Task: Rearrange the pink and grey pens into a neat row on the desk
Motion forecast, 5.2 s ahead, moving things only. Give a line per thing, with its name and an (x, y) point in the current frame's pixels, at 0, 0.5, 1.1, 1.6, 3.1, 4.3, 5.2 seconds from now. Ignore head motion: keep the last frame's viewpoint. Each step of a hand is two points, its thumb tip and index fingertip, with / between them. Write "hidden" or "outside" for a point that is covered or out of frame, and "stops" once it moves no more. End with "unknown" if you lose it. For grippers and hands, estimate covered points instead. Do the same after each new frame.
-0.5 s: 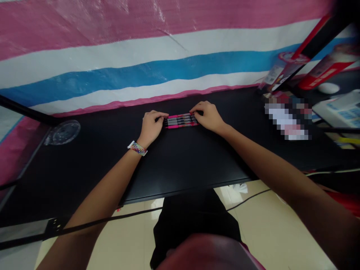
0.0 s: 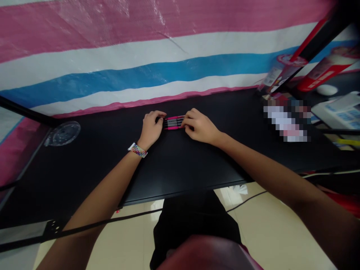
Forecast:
pink pen: (179, 127) (178, 129) (177, 116) (177, 114) (179, 108) (180, 113) (181, 115)
left hand: (161, 119)/(167, 117) (168, 117)/(171, 117) (171, 117)/(171, 116) (169, 114)/(168, 117) (162, 112)/(162, 110) (168, 115)/(167, 111) (169, 118)/(169, 116)
right hand: (187, 126)/(182, 130) (183, 130)/(177, 131) (187, 115)/(187, 114) (187, 113)/(188, 110) (198, 106)/(197, 103) (190, 113)/(189, 109) (189, 114)/(188, 111)

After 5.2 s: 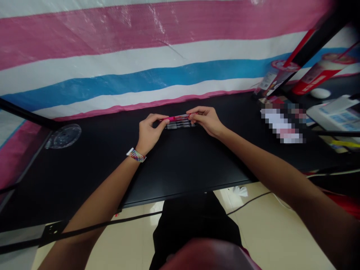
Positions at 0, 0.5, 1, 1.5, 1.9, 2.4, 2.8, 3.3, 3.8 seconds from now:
left hand: (169, 120)/(169, 118) (168, 117)/(166, 116) (169, 118)/(168, 116) (170, 119)/(169, 116) (169, 118)/(168, 116) (166, 117)/(168, 113) (165, 119)/(170, 116) (164, 119)/(169, 117) (165, 112)/(166, 105)
right hand: (189, 117)/(187, 113) (196, 107)/(182, 110) (196, 107)/(184, 108) (196, 106)/(187, 106) (196, 107)/(184, 106) (191, 114)/(186, 111) (192, 114)/(185, 112) (192, 117)/(184, 116) (192, 113)/(186, 103)

